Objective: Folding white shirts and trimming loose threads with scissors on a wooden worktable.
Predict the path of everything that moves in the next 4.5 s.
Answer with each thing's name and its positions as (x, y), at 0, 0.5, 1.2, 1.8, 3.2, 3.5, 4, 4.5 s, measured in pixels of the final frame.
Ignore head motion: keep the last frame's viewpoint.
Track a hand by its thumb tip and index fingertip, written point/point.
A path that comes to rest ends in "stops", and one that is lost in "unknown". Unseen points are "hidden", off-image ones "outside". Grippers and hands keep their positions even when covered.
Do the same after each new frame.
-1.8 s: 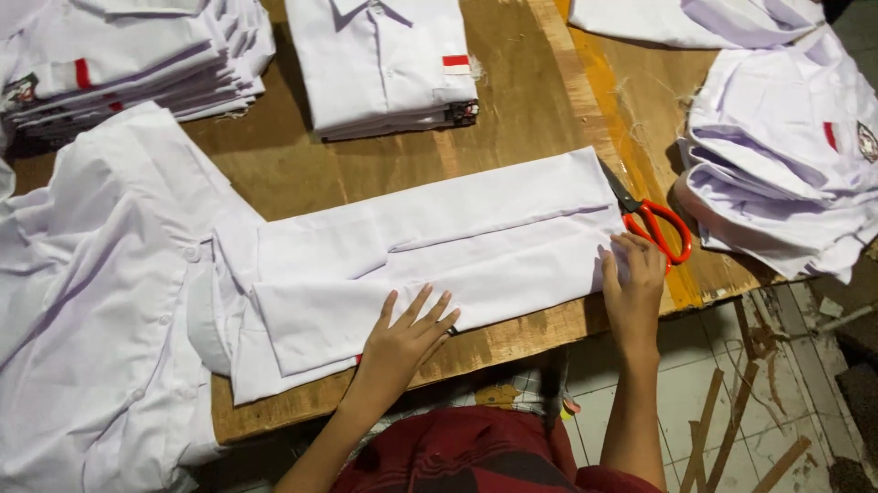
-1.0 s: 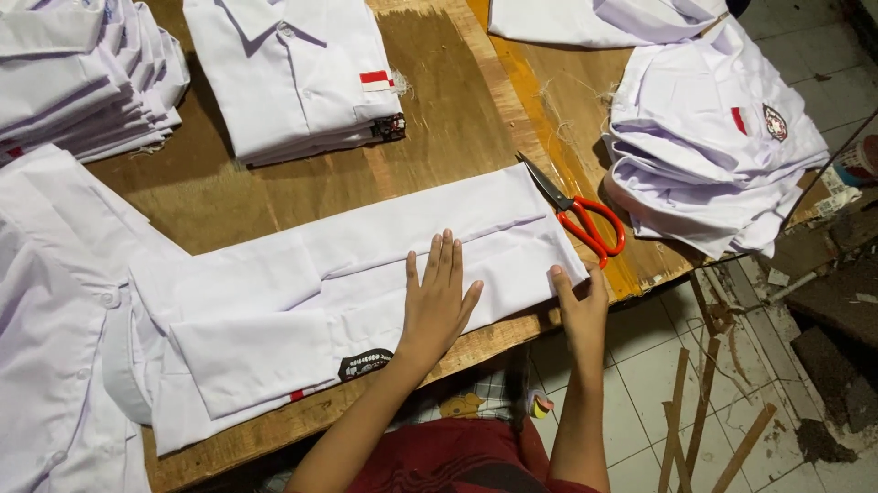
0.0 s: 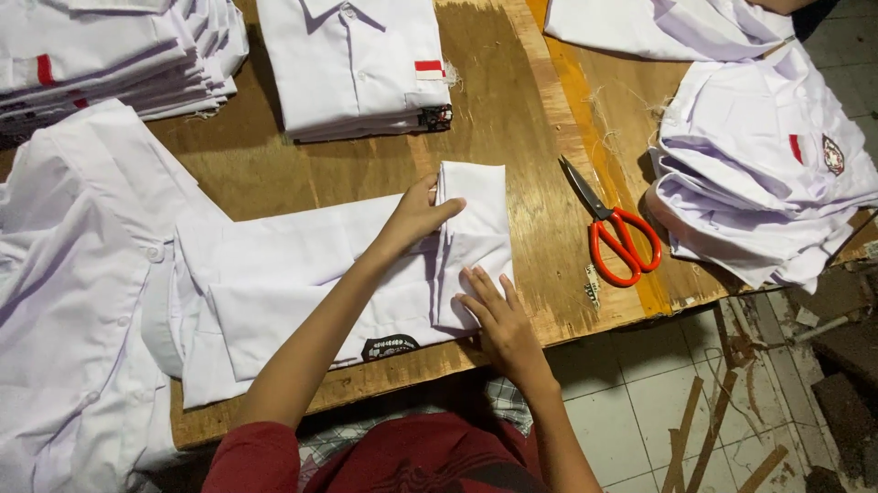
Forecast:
left hand: (467, 202)/(458, 180) (448, 212)/(440, 211) (481, 197)/(457, 206) (489, 186)/(481, 199) (502, 212)/(508, 197) (505, 239)/(515, 205) (503, 243)/(514, 206) (490, 253)/(491, 211)
right hand: (482, 313)/(455, 297) (512, 321)/(474, 285) (498, 338)/(491, 330) (496, 316)/(508, 300) (451, 279)/(466, 243) (452, 279)/(464, 250) (482, 282)/(503, 244) (514, 249)/(525, 229)

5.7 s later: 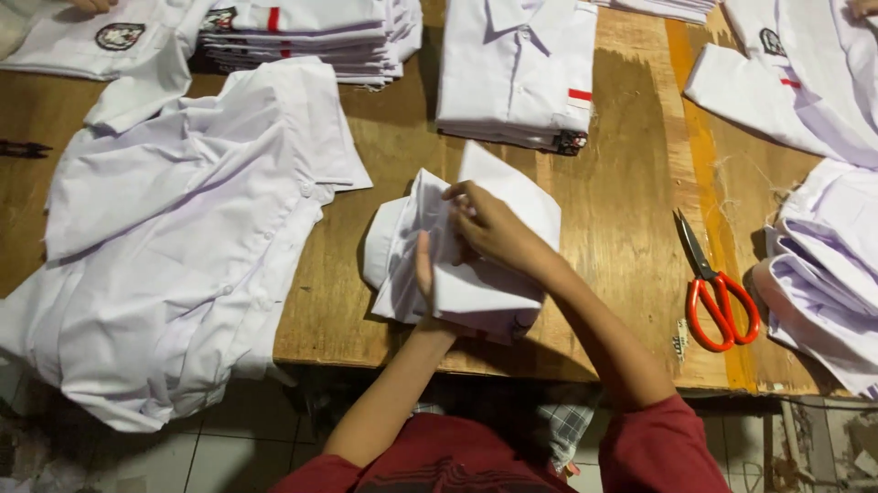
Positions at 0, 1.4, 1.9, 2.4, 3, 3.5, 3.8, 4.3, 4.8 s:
white collared shirt: (466, 246) (451, 257) (500, 241) (510, 250) (502, 248) stops
left hand: (425, 231)/(468, 209) (392, 304)/(388, 292) (433, 178)/(432, 181) (484, 199)/(473, 194) (464, 182)/(459, 183) (464, 182)/(458, 182) (435, 206)/(422, 214) (438, 287)/(423, 293) (430, 291)/(419, 288)
right hand: (448, 221)/(442, 199) (454, 205)/(469, 182) (540, 208)/(548, 214) (584, 207)/(599, 204) (572, 203)/(580, 204) (497, 196)/(486, 173) (465, 202)/(457, 175) (446, 190)/(440, 167) (448, 192)/(435, 164)

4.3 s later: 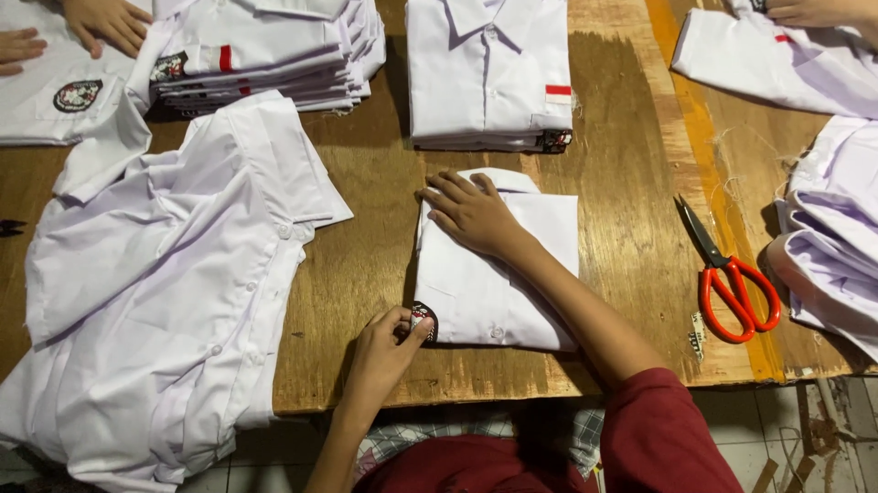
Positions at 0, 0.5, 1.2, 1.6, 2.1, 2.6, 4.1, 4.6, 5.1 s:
left hand: (431, 322)/(419, 328) (425, 327)/(414, 323) (449, 283)/(440, 244) (442, 216)/(418, 220) (428, 211)/(418, 210) (429, 217)/(419, 209) (424, 205)/(422, 199) (483, 250)/(494, 209) (488, 252)/(471, 201)
right hand: (428, 216)/(419, 191) (431, 218)/(414, 190) (469, 179)/(453, 164) (564, 204)/(566, 215) (567, 215)/(560, 210) (556, 237)/(559, 215) (568, 202)/(569, 208) (508, 232)/(507, 207) (493, 241)/(497, 206)

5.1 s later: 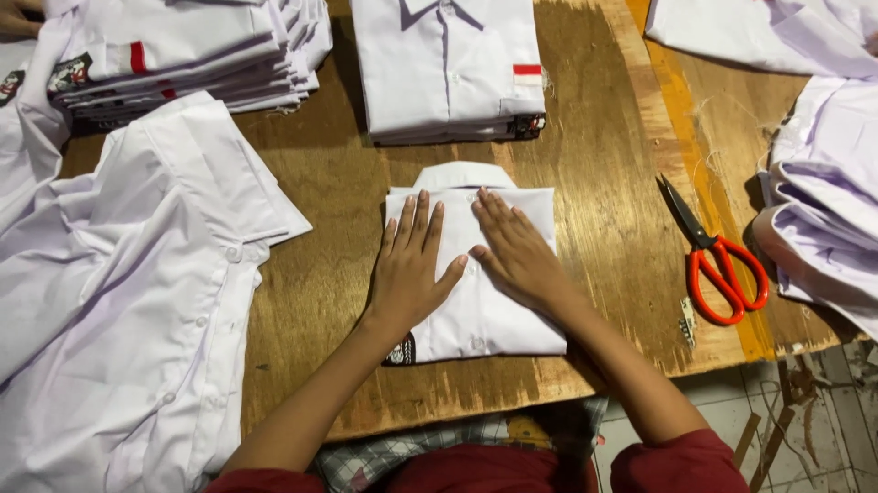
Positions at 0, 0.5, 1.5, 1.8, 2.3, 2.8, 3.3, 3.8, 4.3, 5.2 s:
white collared shirt: (473, 267) (473, 270) (470, 273) (439, 270) (463, 288) (484, 310) (465, 254) (459, 258) (462, 248) (460, 248)
left hand: (465, 258)/(442, 203) (463, 271)/(471, 224) (407, 231)/(421, 219) (491, 199)/(482, 193) (539, 227)/(524, 233) (388, 296)/(373, 302) (392, 227)/(365, 211) (455, 288)/(439, 234) (381, 187)/(379, 204) (372, 188)/(371, 184)
right hand: (470, 247)/(471, 205) (460, 324)/(466, 274) (487, 294)/(491, 255) (497, 289)/(465, 233) (606, 275)/(549, 252) (568, 308)/(572, 277) (538, 276)/(548, 246) (483, 264)/(503, 222) (526, 169)/(533, 171) (531, 180)/(537, 164)

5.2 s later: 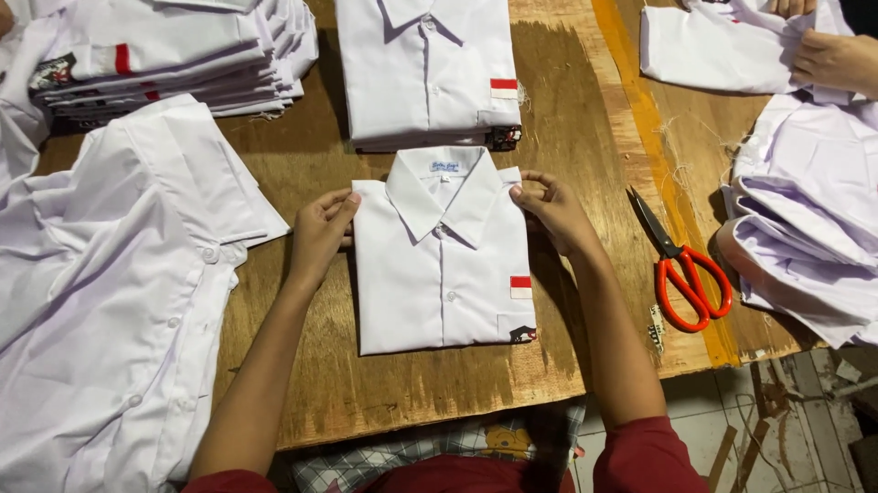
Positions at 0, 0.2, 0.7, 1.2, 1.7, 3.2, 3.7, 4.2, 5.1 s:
left hand: (355, 194)/(355, 191) (357, 196)/(355, 192) (368, 199)/(358, 195) (369, 207)/(359, 198) (373, 209)/(359, 195) (417, 186)/(419, 170) (414, 173)/(413, 160) (413, 169)/(417, 160) (410, 179)/(407, 166)
right hand: (511, 190)/(516, 175) (510, 195)/(518, 181) (516, 211)/(519, 216) (514, 218)/(521, 219) (516, 202)/(521, 201) (435, 176)/(438, 160) (440, 167)/(438, 157) (487, 165)/(478, 154) (486, 167)/(483, 161)

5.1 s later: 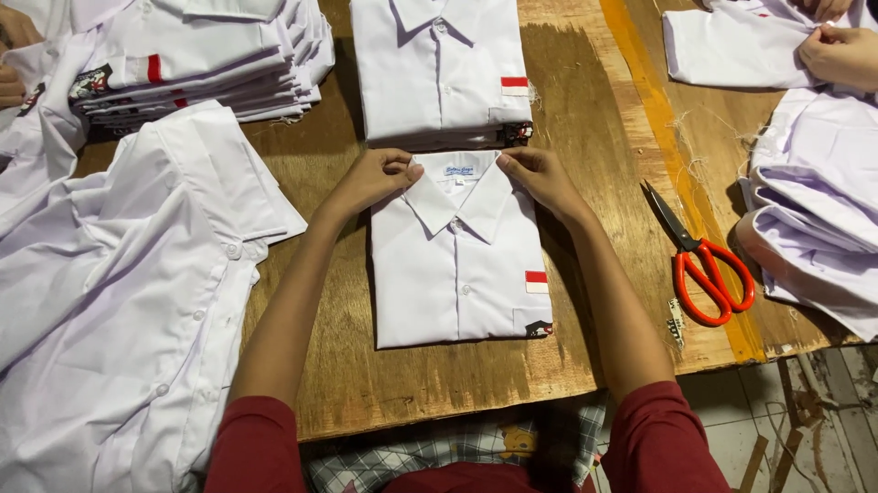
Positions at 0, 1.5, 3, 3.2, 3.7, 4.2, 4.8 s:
white collared shirt: (460, 252) (457, 255) (436, 51) (434, 42) stops
left hand: (422, 173)/(419, 162) (384, 228)/(366, 227) (368, 11)/(351, 8) (387, 38)/outside (410, 84)/(401, 37) (425, 254)/(424, 245) (395, 269)/(390, 276)
right hand: (496, 161)/(493, 155) (523, 224)/(535, 230) (501, 24)/(502, 26) (508, 15)/outside (488, 66)/(489, 45) (478, 248)/(475, 242) (450, 269)/(448, 260)

